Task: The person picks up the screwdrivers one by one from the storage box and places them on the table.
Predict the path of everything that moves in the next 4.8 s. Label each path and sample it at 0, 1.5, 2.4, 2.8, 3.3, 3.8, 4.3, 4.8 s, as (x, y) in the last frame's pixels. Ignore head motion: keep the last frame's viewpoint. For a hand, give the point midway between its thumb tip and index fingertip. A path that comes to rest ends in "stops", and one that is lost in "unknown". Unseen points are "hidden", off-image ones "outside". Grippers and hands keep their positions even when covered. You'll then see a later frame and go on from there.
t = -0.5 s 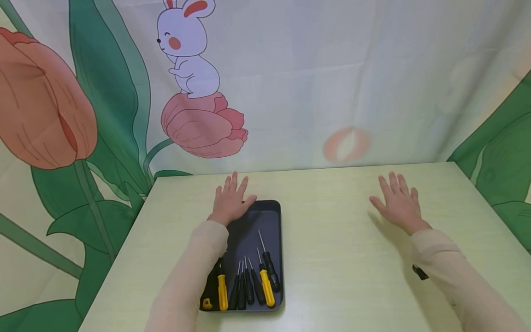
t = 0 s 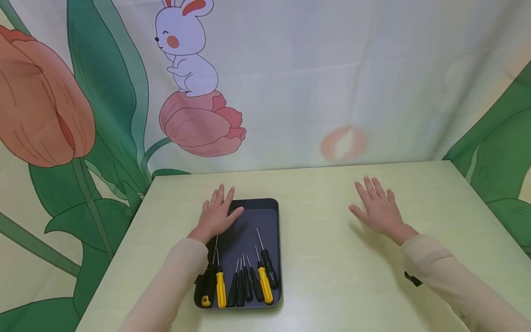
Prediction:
left hand: (235, 195) (220, 228) (214, 232) (209, 231) stops
right hand: (338, 191) (282, 227) (259, 244) stops

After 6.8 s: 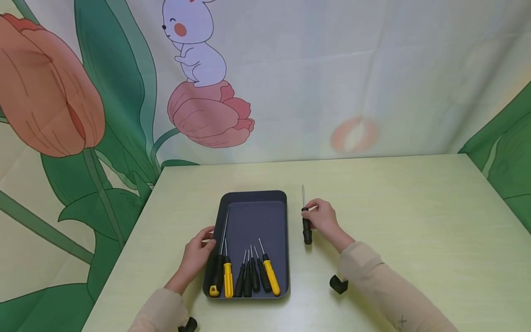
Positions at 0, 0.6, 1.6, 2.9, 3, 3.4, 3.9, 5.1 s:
long black-handled screwdriver: (306, 217) (313, 222) stops
right hand: (294, 207) (300, 211) (302, 213) (301, 214) (301, 214) (302, 209) (287, 213) (259, 242)

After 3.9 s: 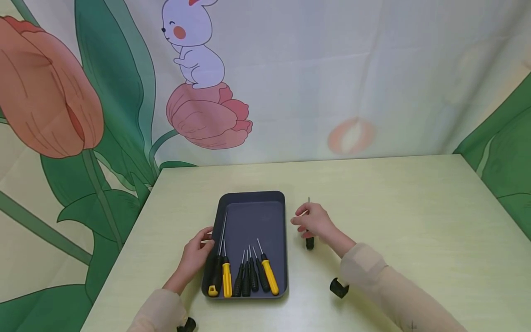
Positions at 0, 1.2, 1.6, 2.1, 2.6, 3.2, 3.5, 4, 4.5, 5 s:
yellow-handled screwdriver: (266, 267) (266, 267) (266, 267) (267, 269) (268, 268) (269, 251) (270, 245) (278, 237) (299, 221) (316, 217)
right hand: (285, 213) (257, 242) (258, 240) (256, 246) (256, 246) (260, 234) (261, 230) (269, 222) (288, 208) (303, 205)

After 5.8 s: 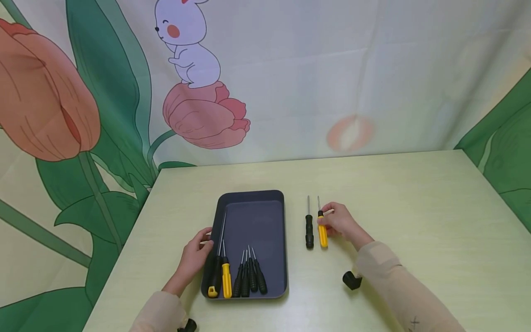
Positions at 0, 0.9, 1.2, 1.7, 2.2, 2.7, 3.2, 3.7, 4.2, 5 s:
right hand: (308, 211) (307, 213) (307, 214) (308, 215) (308, 215) (308, 214) (308, 207) (298, 207) (277, 222) (253, 248)

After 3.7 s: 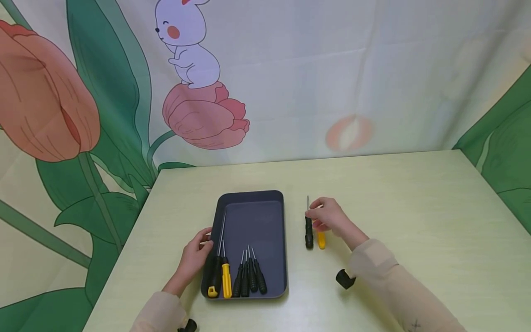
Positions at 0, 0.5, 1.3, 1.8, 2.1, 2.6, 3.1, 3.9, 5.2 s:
short black-handled screwdriver: (258, 271) (258, 271) (258, 271) (258, 271) (259, 272) (260, 272) (260, 268) (267, 248) (305, 215)
right hand: (298, 207) (277, 222) (253, 248) (252, 250) (252, 251) (252, 251) (251, 251) (260, 234) (295, 203)

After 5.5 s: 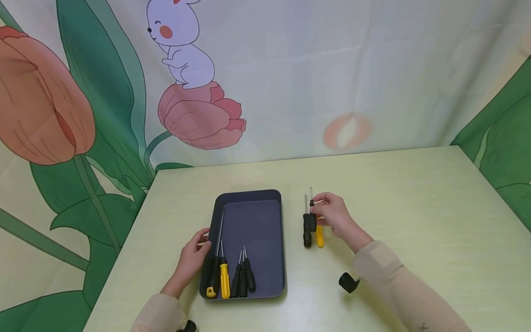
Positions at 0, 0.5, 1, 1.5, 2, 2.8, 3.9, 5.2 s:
short black-handled screwdriver: (313, 210) (325, 213) (329, 220) (330, 224) (329, 225) (329, 227) (329, 227) hidden
right hand: (301, 200) (312, 202) (316, 208) (315, 212) (315, 214) (315, 215) (317, 214) (286, 215)

